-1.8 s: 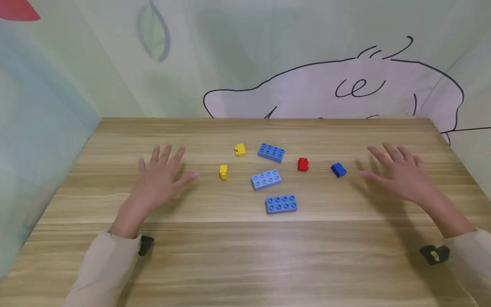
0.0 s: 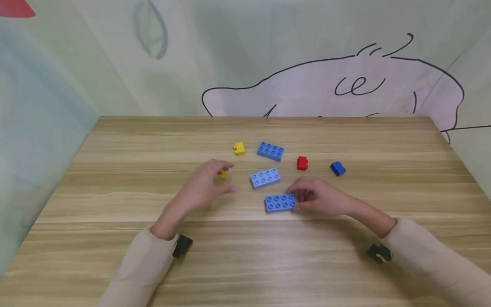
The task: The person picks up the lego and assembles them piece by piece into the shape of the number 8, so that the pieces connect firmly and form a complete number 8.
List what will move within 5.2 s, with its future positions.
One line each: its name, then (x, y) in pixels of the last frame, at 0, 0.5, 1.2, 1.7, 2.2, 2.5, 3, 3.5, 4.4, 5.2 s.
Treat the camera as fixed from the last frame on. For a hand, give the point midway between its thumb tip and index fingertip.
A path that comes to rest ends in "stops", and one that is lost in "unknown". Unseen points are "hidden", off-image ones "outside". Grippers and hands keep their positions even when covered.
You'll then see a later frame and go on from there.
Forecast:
small yellow lego brick: (222, 174) (222, 174) (223, 171) (223, 174) (220, 182) (222, 185) (224, 185) (242, 185) (270, 198) (271, 200)
left hand: (226, 176) (217, 167) (214, 168) (213, 172) (208, 184) (211, 184) (215, 185) (233, 187) (261, 199) (262, 201)

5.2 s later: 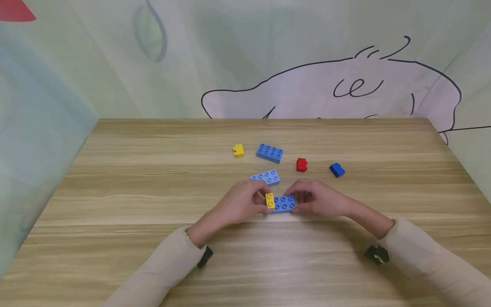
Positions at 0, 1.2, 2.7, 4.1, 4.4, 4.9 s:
right hand: (279, 202) (279, 202) (279, 202) (305, 177) (323, 167) (325, 169)

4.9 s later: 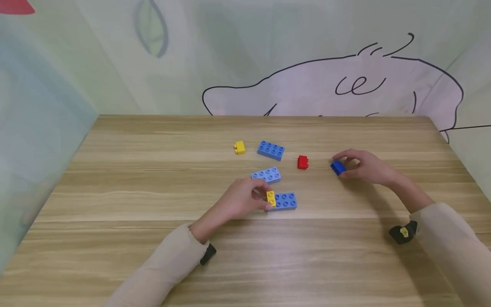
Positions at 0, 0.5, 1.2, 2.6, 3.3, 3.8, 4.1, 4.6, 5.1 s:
small dark blue lego brick: (338, 167) (337, 168) (330, 172) (295, 197) stops
right hand: (326, 167) (327, 168) (317, 172) (282, 198) (280, 198) (279, 198) (279, 198) (283, 197) (283, 198)

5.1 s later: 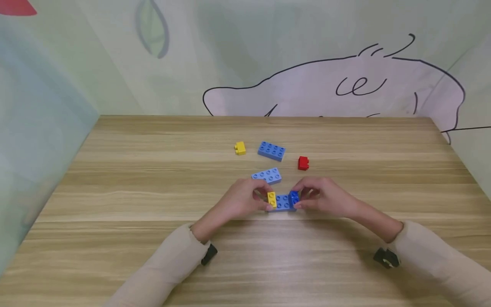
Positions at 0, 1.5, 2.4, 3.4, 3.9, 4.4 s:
long light blue lego brick: (267, 177) (267, 177) (267, 178) (275, 179) (280, 191) (284, 195)
left hand: (264, 200) (261, 196) (250, 182) (255, 182) (261, 194) (265, 197)

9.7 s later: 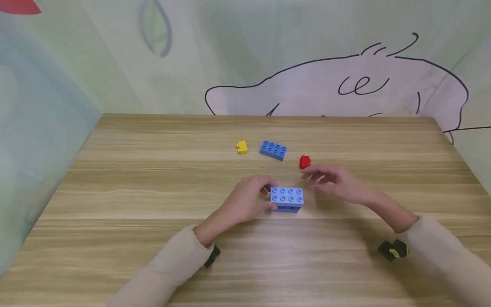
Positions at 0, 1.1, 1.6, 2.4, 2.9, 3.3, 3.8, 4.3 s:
small red lego brick: (305, 162) (306, 169) (309, 182) (301, 193) stops
right hand: (295, 180) (296, 170) (297, 182) (288, 196) stops

